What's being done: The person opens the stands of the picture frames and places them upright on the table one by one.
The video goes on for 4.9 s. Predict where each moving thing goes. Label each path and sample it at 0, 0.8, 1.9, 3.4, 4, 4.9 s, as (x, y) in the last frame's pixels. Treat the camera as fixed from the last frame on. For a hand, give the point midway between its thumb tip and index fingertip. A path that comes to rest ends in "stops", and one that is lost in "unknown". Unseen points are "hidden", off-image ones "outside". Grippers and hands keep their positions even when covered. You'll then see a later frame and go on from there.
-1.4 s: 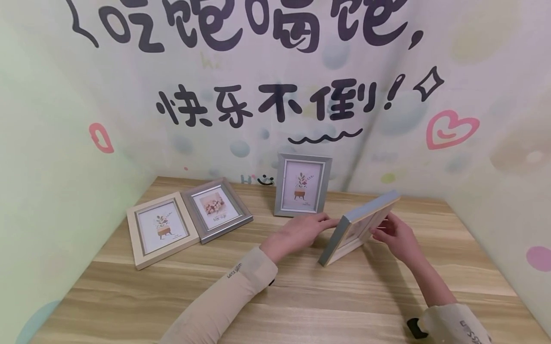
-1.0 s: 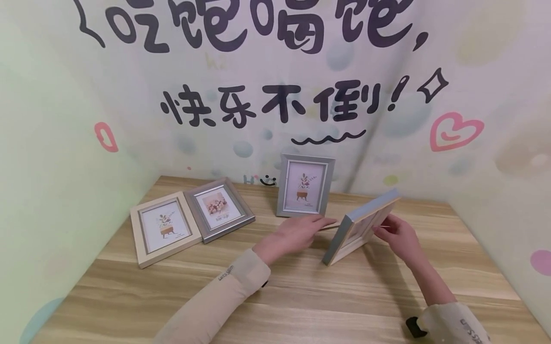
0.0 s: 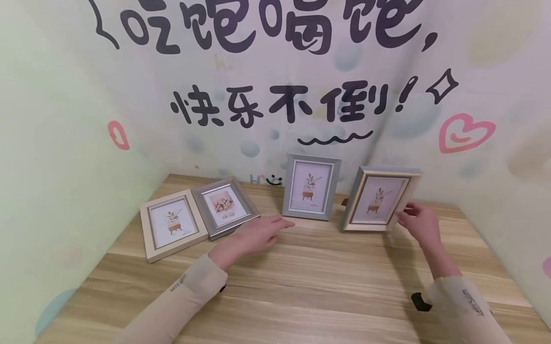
left hand: (285, 230) (281, 235) (274, 231) (223, 233) (222, 239) (221, 237)
right hand: (396, 208) (393, 207) (384, 193) (278, 214) (265, 216) (257, 217)

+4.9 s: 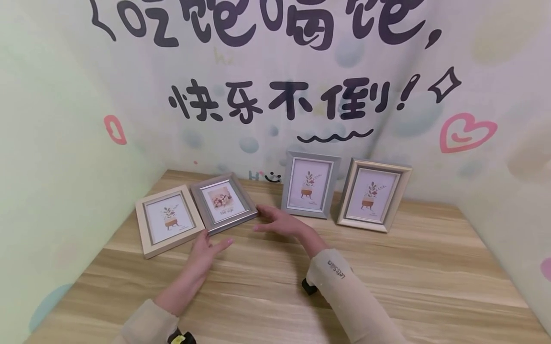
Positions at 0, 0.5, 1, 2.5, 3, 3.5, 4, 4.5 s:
dark silver picture frame with pink flower photo: (222, 202) (225, 200) (227, 198) (230, 200) (232, 200) (232, 201) (231, 192) (238, 190)
left hand: (218, 234) (213, 229) (211, 224) (207, 220) (209, 219) (209, 219) (211, 220) (219, 223)
right hand: (255, 215) (257, 210) (259, 205) (263, 204) (264, 205) (264, 207) (267, 206) (273, 213)

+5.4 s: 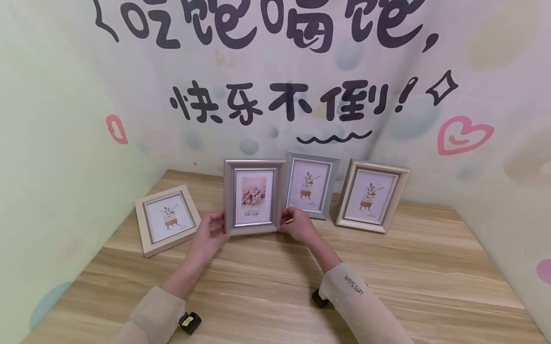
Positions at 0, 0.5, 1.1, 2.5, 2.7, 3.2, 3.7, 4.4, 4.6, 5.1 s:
dark silver picture frame with pink flower photo: (254, 197) (258, 201) (261, 203) (261, 204) (261, 205) (262, 207) stops
right hand: (278, 224) (283, 223) (286, 225) (286, 226) (288, 223) (303, 177) (258, 185) (243, 194) stops

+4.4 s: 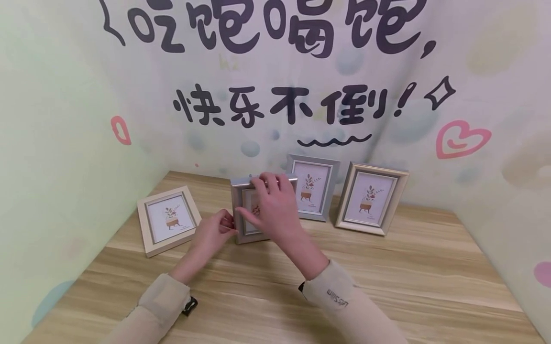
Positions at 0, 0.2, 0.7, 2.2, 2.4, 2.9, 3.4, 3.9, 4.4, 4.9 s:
left hand: (235, 226) (235, 227) (227, 228) (222, 223) (222, 222) (234, 217) (240, 210) (235, 207) stops
right hand: (245, 195) (245, 195) (243, 196) (247, 203) (248, 201) (252, 196) (255, 194) stops

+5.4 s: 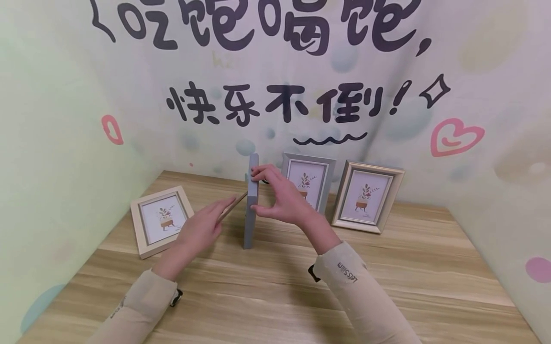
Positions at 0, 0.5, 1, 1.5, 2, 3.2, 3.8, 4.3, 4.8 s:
left hand: (227, 210) (226, 214) (223, 220) (234, 229) (242, 232) stops
right hand: (252, 194) (250, 193) (250, 193) (250, 193) (250, 193) (250, 193) (250, 188) (266, 177) (261, 193)

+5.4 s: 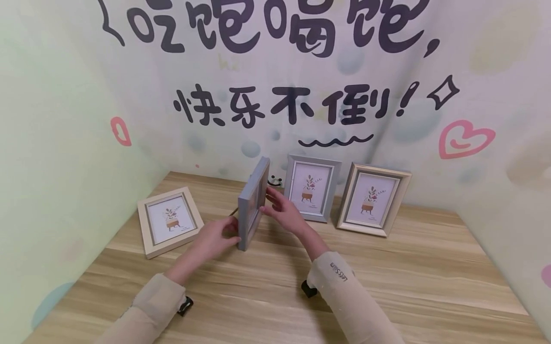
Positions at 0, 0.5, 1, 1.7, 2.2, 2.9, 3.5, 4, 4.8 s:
dark silver picture frame with pink flower photo: (253, 204) (250, 204) (249, 203) (250, 200) (250, 188) stops
left hand: (240, 233) (231, 228) (224, 221) (223, 211) (224, 185) (225, 177) (227, 177) (228, 179) (228, 182)
right hand: (262, 196) (265, 196) (266, 195) (267, 196) (272, 190) (272, 194) (271, 198) (269, 202) (269, 203)

